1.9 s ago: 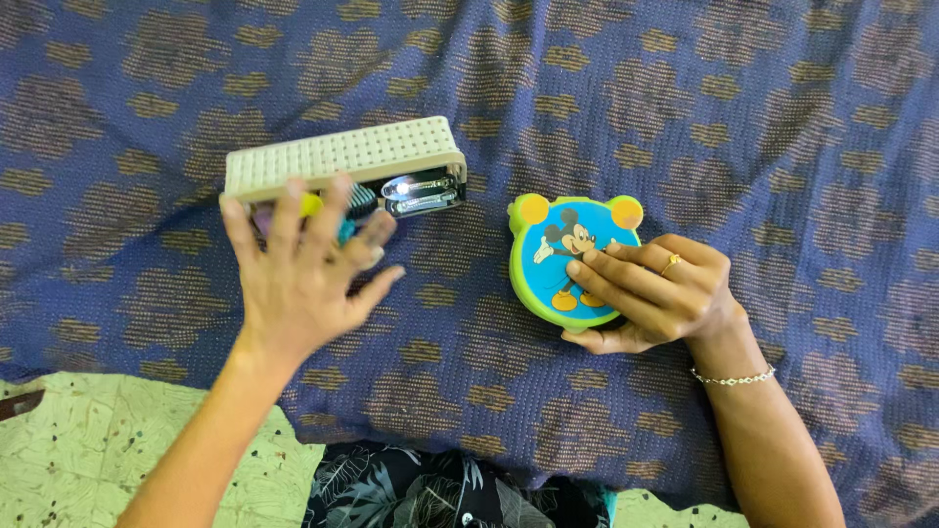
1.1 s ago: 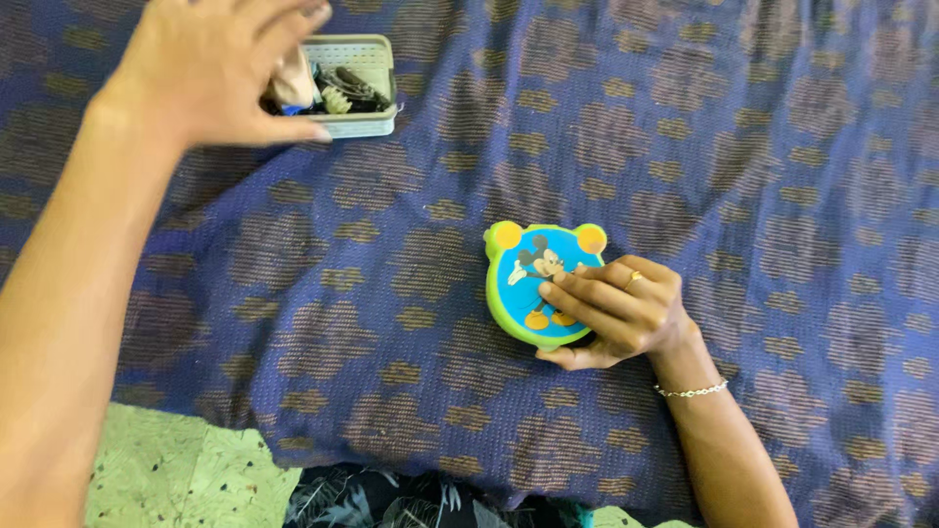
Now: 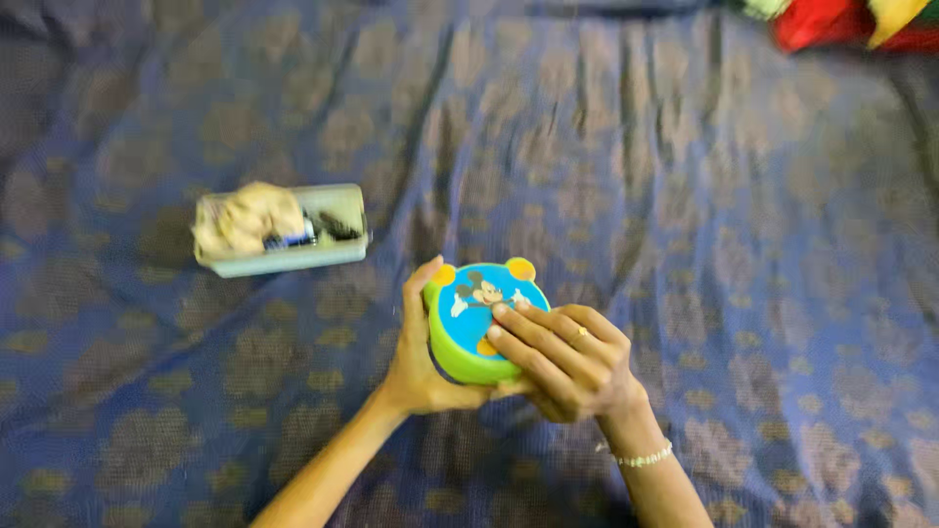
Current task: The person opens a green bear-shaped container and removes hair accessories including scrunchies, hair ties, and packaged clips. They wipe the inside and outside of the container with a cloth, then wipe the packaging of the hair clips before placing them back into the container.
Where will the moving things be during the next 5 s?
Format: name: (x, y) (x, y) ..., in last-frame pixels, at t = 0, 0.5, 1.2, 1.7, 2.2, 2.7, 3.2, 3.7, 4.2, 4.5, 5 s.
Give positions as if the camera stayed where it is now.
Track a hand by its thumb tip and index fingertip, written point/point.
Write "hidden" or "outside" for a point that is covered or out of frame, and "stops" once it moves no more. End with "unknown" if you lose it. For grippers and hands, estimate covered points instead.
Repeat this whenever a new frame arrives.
green bear-shaped container with hinged lid: (486, 323) (527, 345) (583, 336) (509, 332) (493, 359) (480, 314) (473, 294) stops
red patterned scrunchie: hidden hidden hidden (468, 324) (468, 324) (468, 324) (468, 324) (468, 324) (458, 318) (452, 320) (572, 264)
left hand: (492, 384)/(438, 258) (535, 429)/(478, 245) (523, 271)/(504, 185) (481, 343)/(438, 248) (483, 308)/(450, 215) (467, 201)/(494, 200) (460, 184)/(493, 181) stops
right hand: (490, 375)/(496, 320) (541, 419)/(551, 340) (691, 428)/(690, 331) (561, 289)/(560, 258) (560, 257)/(542, 227) (505, 305)/(500, 282) (460, 337)/(465, 305) (437, 340)/(447, 310) (451, 338)/(454, 313) (455, 340)/(459, 319) (583, 279)/(595, 265)

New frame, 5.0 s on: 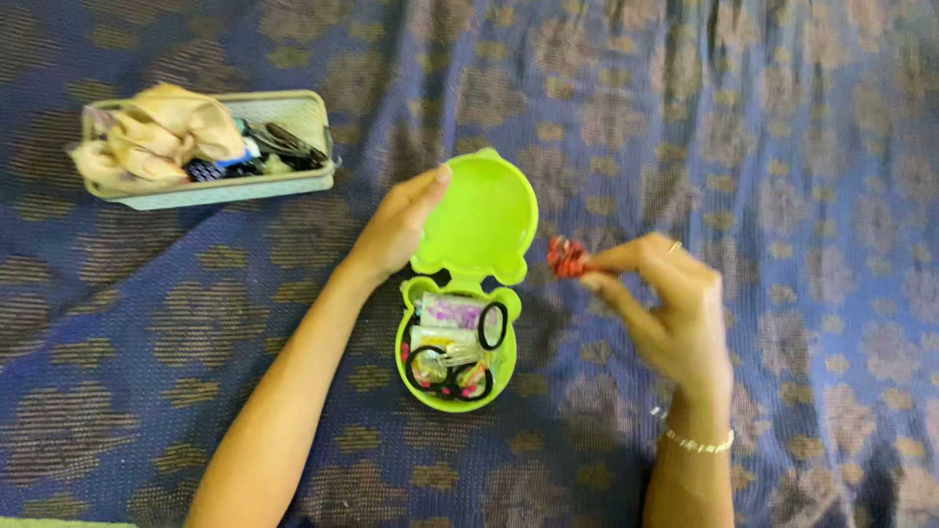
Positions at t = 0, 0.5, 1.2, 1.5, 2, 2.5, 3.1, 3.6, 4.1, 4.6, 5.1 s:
red patterned scrunchie: (568, 258) (596, 271) stops
black hair tie: (493, 326) (493, 326) (505, 336) (502, 327) (654, 257) (627, 271) stops
black hair tie: (471, 381) (471, 381) (471, 381) (471, 381) (471, 381) (471, 381) (482, 398) (486, 388) (566, 347) (648, 322) (628, 327)
left hand: (444, 174)/(477, 171) (443, 171)/(480, 173) (433, 189)/(458, 201) (434, 187)/(455, 206) (435, 190)/(462, 202) (421, 165)/(459, 201) (421, 171)/(460, 206) (415, 162)/(468, 195) (407, 157)/(460, 200) (423, 157)/(463, 204) (425, 158)/(476, 197)
right hand: (583, 278)/(596, 263) (598, 287)/(614, 274) (475, 355)/(515, 339) (490, 341)/(518, 339) (650, 276)/(661, 274) (588, 338)/(598, 326) (492, 389)/(512, 384) (506, 390)/(514, 375) (582, 345)/(591, 341) (665, 320)/(675, 317) (466, 375)/(469, 354)

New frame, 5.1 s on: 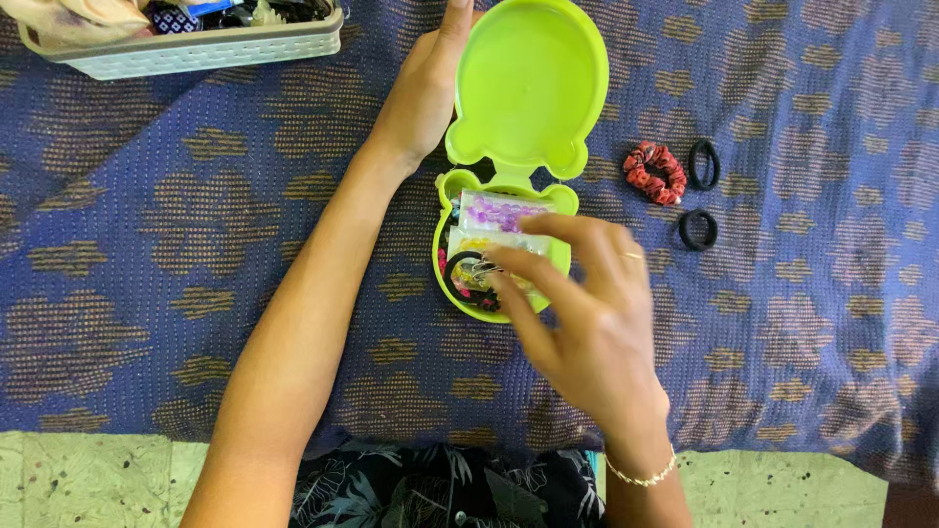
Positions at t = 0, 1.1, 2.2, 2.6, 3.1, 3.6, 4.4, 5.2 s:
black hair tie: (471, 279) (730, 241) (752, 245) stops
bunch of safety pins with red tag: (490, 271) (490, 271) (500, 279) (499, 288) (720, 107) (679, 135) (685, 146) (685, 146)
clear packet of yellow beads: (484, 252) (484, 252) (484, 252) (484, 252) (484, 252) (484, 252) (494, 264) (737, 291)
right hand: (499, 281)/(504, 257) (744, 234)/(760, 230) (519, 284)/(533, 263) (542, 292)/(544, 259) (742, 109)/(756, 88) (704, 115)/(712, 103) (493, 295)/(507, 246) (745, 296)/(772, 279)

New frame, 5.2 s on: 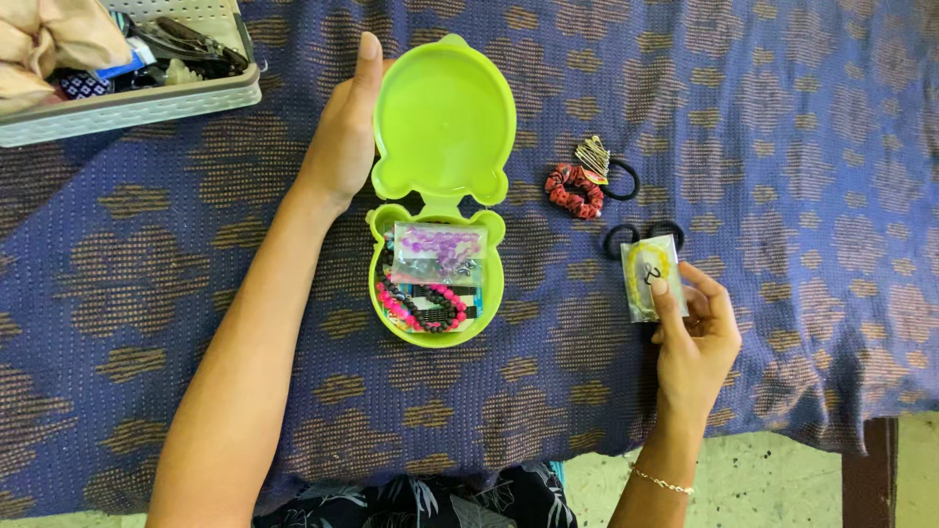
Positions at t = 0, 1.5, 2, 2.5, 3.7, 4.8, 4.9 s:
clear packet of purple beads: (439, 254) (403, 256) (602, 281) (554, 269) stops
blue and pink multicolour bead bracelet: hidden (420, 250) (420, 250) (420, 250) (514, 237) (528, 113) (528, 113)
maroon bead bracelet: hidden hidden (431, 249) (431, 249) (431, 249) (406, 245) (405, 246)
left hand: (366, 40)/(435, 89) (358, 46)/(427, 101) (362, 50)/(430, 103) (364, 42)/(434, 92) (359, 48)/(432, 88) (353, 46)/(419, 99) (351, 45)/(419, 97)
right hand: (658, 282)/(678, 264) (444, 264)/(432, 240) (602, 276)/(612, 265) (540, 284)/(556, 265) (550, 226)/(556, 213) (436, 251)/(430, 239) (434, 265)/(419, 250)

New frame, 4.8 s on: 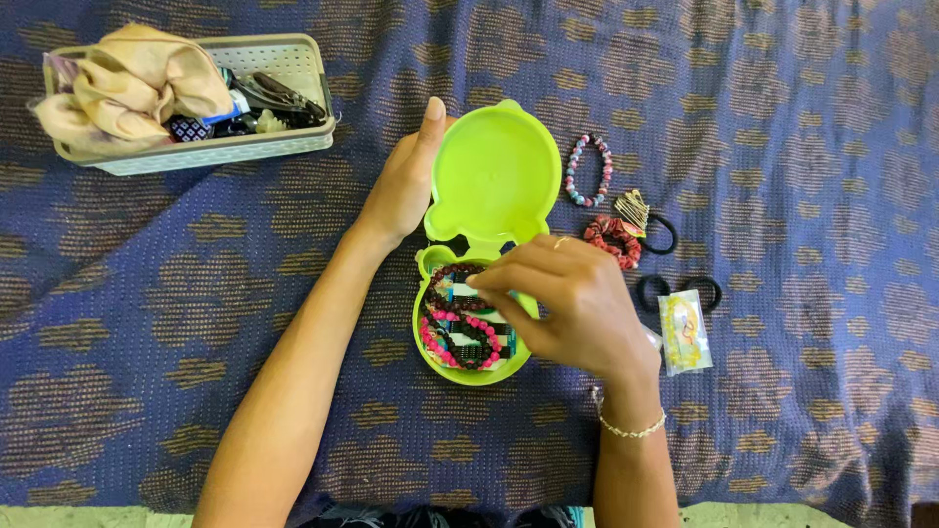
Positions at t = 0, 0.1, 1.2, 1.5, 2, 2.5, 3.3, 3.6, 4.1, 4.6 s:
maroon bead bracelet: (462, 286) (460, 286) (570, 199) (613, 167) (614, 151) stops
black bead bracelet: (459, 337) (459, 337) (459, 337) (459, 337) (459, 337) (455, 342) (567, 280) (634, 184) (576, 193) (576, 193)
right hand: (492, 296)/(488, 285) (489, 308)/(476, 294) (607, 197)/(615, 189) (635, 155)/(640, 140) (612, 175)/(615, 161) (453, 324)/(461, 299) (606, 273)/(605, 260) (666, 186)/(647, 183) (623, 180)/(630, 169) (502, 319)/(500, 286)

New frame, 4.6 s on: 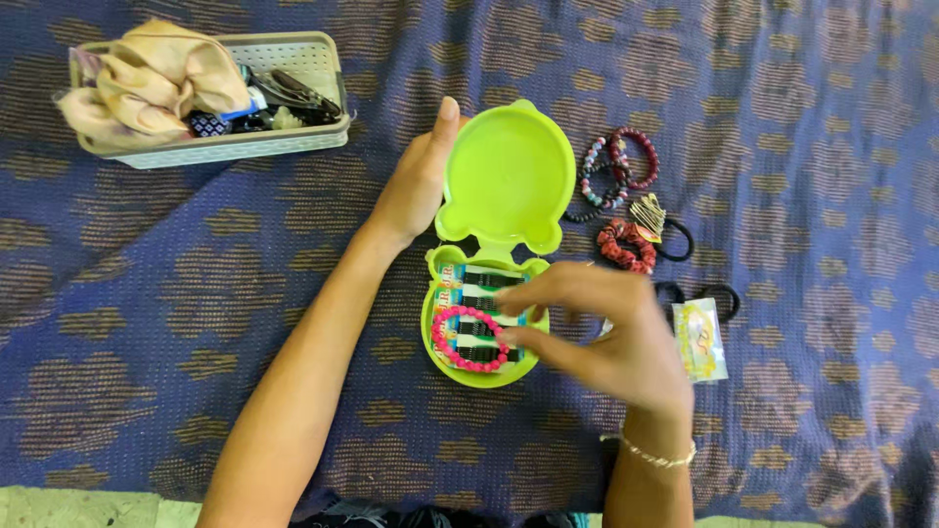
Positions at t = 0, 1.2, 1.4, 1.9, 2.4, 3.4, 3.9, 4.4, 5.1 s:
bright pink bead bracelet: (469, 339) (476, 314) (568, 312) (597, 237) (591, 221) stops
card of black hair clips: (481, 314) (481, 314) (481, 314) (481, 314) (481, 314) (475, 327) (460, 339) (478, 306) (698, 229)
left hand: (444, 102)/(501, 140) (444, 98)/(497, 144) (442, 99)/(499, 140) (448, 102)/(505, 141) (446, 102)/(498, 151) (451, 104)/(505, 142) (453, 101)/(500, 143) (456, 102)/(493, 151) (464, 118)/(502, 140)
right hand: (519, 318)/(518, 285) (511, 327)/(496, 311) (587, 289)/(577, 288) (622, 213)/(614, 202) (594, 226)/(605, 203) (491, 378)/(470, 288) (477, 374)/(465, 295) (512, 324)/(474, 286) (720, 265)/(706, 237)

